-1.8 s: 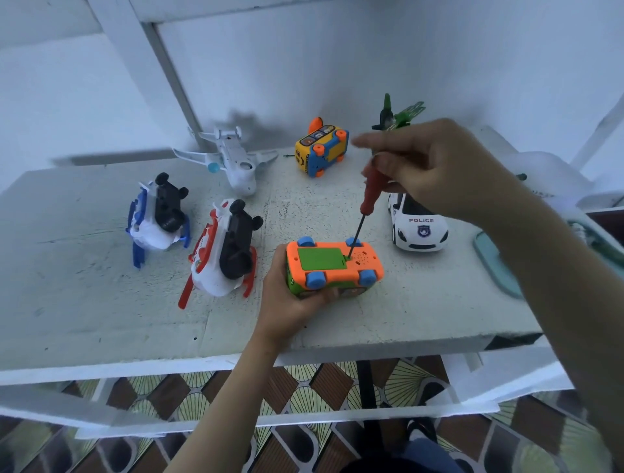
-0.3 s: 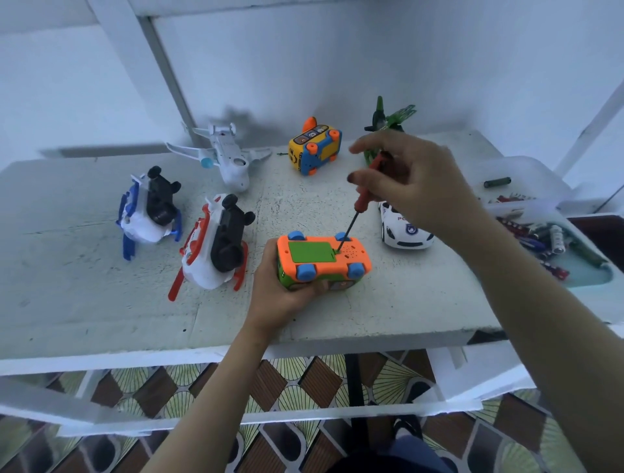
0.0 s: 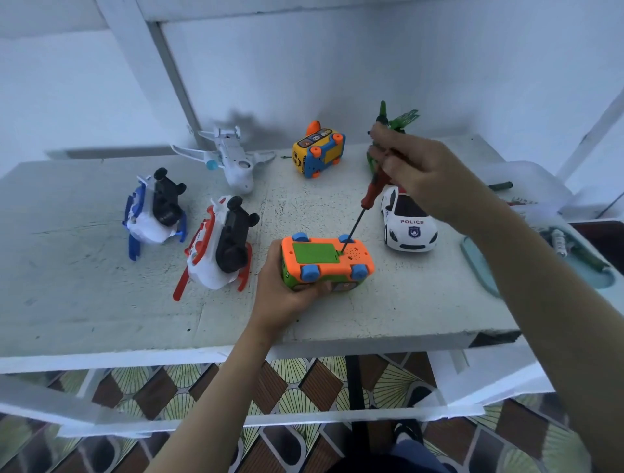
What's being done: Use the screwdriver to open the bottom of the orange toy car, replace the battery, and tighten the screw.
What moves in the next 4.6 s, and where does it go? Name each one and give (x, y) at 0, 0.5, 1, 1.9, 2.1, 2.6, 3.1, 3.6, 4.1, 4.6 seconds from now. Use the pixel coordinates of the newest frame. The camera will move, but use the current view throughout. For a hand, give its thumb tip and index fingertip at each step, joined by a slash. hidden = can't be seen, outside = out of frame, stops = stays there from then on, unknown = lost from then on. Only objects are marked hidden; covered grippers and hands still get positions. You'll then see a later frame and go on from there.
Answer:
orange and green toy car: (326, 263) (327, 263) (326, 262) (326, 263) (325, 263) (324, 262) (326, 263) (351, 261) (373, 183) (355, 138)
red-handled screwdriver: (369, 200) (377, 204) (371, 205) (376, 206) (383, 210) (467, 239) (458, 254) (458, 246) stops
left hand: (329, 279)/(304, 246) (330, 278)/(304, 246) (329, 279)/(304, 247) (329, 278)/(304, 245) (330, 279)/(304, 246) (333, 281)/(307, 246) (325, 285)/(306, 247) (354, 252)/(341, 245) (336, 170)/(347, 178) (317, 153)/(297, 144)
right hand: (380, 157)/(365, 132) (378, 150)/(379, 169) (367, 157)/(366, 159) (360, 163)/(397, 185) (400, 169)/(400, 186) (462, 249)/(478, 249) (447, 268)/(463, 255) (380, 286)/(362, 232) (371, 187)/(376, 172) (370, 112)/(347, 141)

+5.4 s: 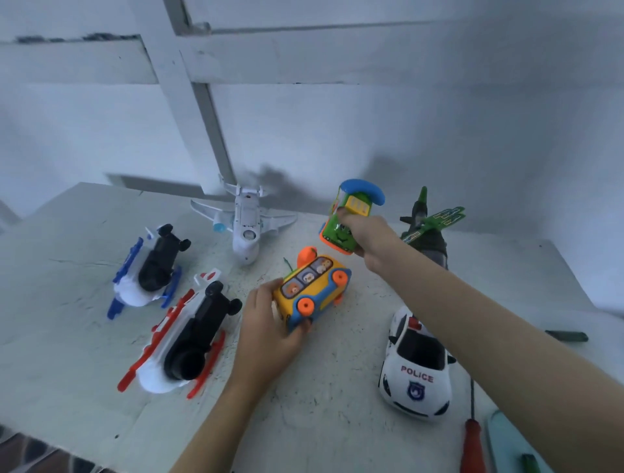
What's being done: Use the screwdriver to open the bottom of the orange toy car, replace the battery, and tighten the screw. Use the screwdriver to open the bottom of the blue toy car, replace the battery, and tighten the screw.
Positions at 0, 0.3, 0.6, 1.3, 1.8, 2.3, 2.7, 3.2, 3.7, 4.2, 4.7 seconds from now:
orange and green toy car: (349, 216) (344, 232) (342, 235) (342, 244) stops
blue and yellow toy car: (312, 290) (305, 305) (298, 309) (290, 314) (310, 385) (314, 384) (312, 393) (319, 390) stops
red-handled screwdriver: (473, 434) (473, 434) (473, 434) (473, 434) (473, 434) (474, 437) (474, 440) (498, 421) (333, 449) (326, 446) (325, 448)
yellow battery cover: hidden hidden hidden (302, 299) (309, 366) (310, 364) (309, 372) (317, 371) stops
left hand: (307, 322)/(285, 284) (302, 338)/(278, 301) (300, 344)/(272, 315) (265, 339)/(271, 329) (305, 444)/(290, 380) (304, 435)/(294, 352) (315, 442)/(278, 342) (310, 458)/(288, 351) (316, 471)/(281, 345) (314, 465)/(281, 344) (312, 464)/(283, 347)
right hand: (336, 209)/(343, 217) (325, 233)/(341, 238) (323, 238)/(342, 239) (312, 273)/(318, 265) (304, 360)/(294, 324) (427, 376)/(430, 395) (463, 451)/(495, 472) (487, 406)/(516, 405) (345, 433)/(351, 371) (336, 433)/(337, 377) (338, 437)/(334, 377)

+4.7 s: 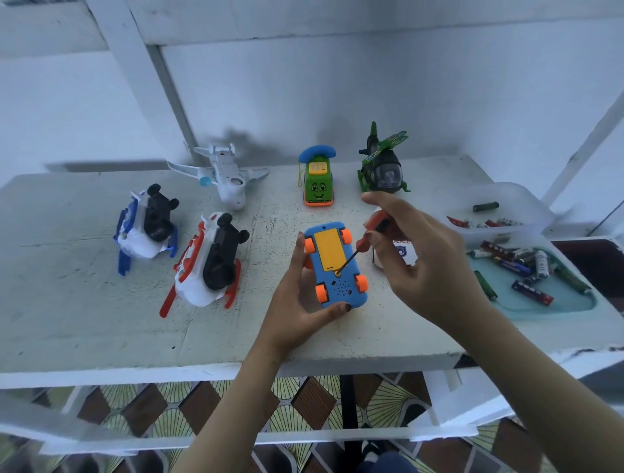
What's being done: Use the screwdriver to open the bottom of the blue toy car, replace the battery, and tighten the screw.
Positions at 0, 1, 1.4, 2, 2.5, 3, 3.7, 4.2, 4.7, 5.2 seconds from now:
red-handled screwdriver: (364, 243) (343, 251) (338, 249) (317, 254) (297, 263) (308, 260) (329, 269) (346, 255) (352, 257) (353, 266)
right hand: (370, 234)/(361, 197) (352, 218)/(353, 188) (359, 208)/(344, 194) (336, 207)/(340, 170) (327, 214)/(326, 189) (345, 209)/(323, 189) (335, 217)/(325, 189) (352, 209)/(338, 172) (352, 208)/(351, 169) (347, 215)/(342, 179)

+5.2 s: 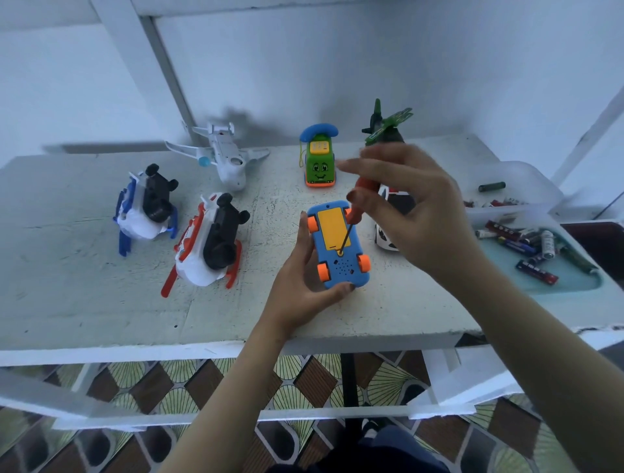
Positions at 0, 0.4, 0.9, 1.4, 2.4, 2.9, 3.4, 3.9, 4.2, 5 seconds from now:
blue and yellow toy car: (337, 244) (337, 244) (339, 245) (338, 244) (340, 243) (337, 244) (314, 238) (300, 229) (306, 231) (315, 231)
red-handled screwdriver: (356, 213) (361, 212) (363, 211) (359, 213) (367, 216) (376, 215) (379, 219) (373, 253) (371, 264) (358, 267)
yellow battery cover: (333, 228) (333, 228) (334, 229) (334, 228) (336, 227) (332, 228) (314, 222) (311, 217) (319, 220) hidden
left hand: (346, 284)/(303, 215) (348, 284)/(303, 215) (349, 283)/(307, 212) (353, 283)/(308, 210) (368, 274)/(313, 226) (376, 282)/(317, 231) (340, 276)/(295, 233) (315, 262)/(291, 220) (315, 261)/(300, 221) (310, 251)/(312, 211)
right hand: (350, 188)/(344, 151) (372, 183)/(362, 155) (372, 182)/(372, 144) (364, 177)/(361, 151) (363, 194)/(368, 162) (378, 196)/(386, 166) (409, 213)/(401, 183) (396, 257)/(379, 260) (376, 272)/(370, 285) (362, 275)/(356, 291)

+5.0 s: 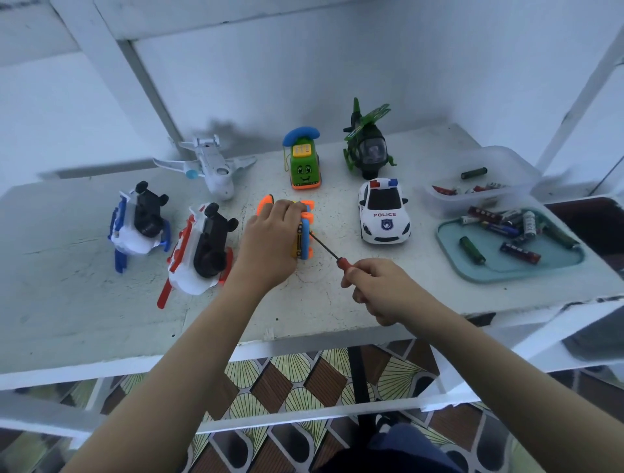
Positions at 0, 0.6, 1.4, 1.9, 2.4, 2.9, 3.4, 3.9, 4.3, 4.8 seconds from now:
blue and yellow toy car: (300, 232) (305, 226) (285, 221) (299, 220) (295, 222) (290, 205) (365, 165) (427, 131) (452, 123) (453, 118)
red-handled screwdriver: (342, 262) (323, 259) (315, 252) (315, 251) (315, 255) (367, 214) (440, 129) (490, 150) (496, 159) (489, 159)
yellow battery cover: hidden hidden (300, 208) (312, 218) (331, 220) stops
white AA battery: hidden hidden hidden hidden hidden (309, 199) (385, 160) (444, 129) (469, 119) (473, 111)
white AA battery: hidden hidden hidden hidden hidden (303, 192) (379, 152) (437, 122) (460, 114) (461, 108)
left hand: (298, 251)/(296, 213) (280, 245)/(300, 216) (283, 238)/(287, 200) (280, 236)/(298, 207) (281, 239)/(294, 207) (291, 234)/(267, 194) (368, 202)/(343, 143) (414, 160)/(412, 115) (447, 147)/(432, 115) (453, 144)/(437, 115)
right hand: (347, 270)/(342, 286) (321, 265)/(319, 279) (318, 259)/(318, 273) (313, 251)/(312, 269) (316, 258)/(313, 271) (345, 220)/(344, 228) (405, 149)/(414, 153) (496, 154)/(478, 155) (504, 161)/(491, 172) (490, 159)/(482, 171)

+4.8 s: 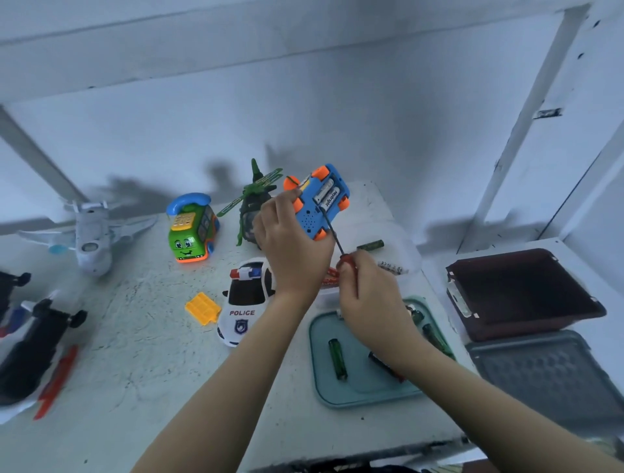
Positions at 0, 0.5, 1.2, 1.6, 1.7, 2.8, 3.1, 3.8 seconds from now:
blue and yellow toy car: (318, 201) (315, 215) (310, 220) (315, 223) (319, 222) stops
red-handled screwdriver: (344, 257) (379, 239) (377, 245) (372, 267) (371, 265) (375, 246) (385, 249) (376, 249)
white AA battery: (331, 198) (329, 217) (321, 223) (325, 229) (330, 227) (323, 220) (327, 222) (342, 266)
white AA battery: (325, 190) (325, 208) (320, 214) (325, 220) (329, 218) (321, 210) (324, 211) (327, 212)
left hand: (322, 228)/(298, 199) (309, 240)/(298, 201) (300, 246)/(294, 207) (303, 249)/(299, 209) (305, 248)/(302, 209) stops
right hand: (342, 259)/(338, 270) (385, 239)/(374, 251) (382, 246)/(369, 262) (377, 265)/(363, 274) (375, 265)/(360, 275) (381, 245)/(366, 266) (389, 250)/(378, 270) (380, 249)/(369, 267)

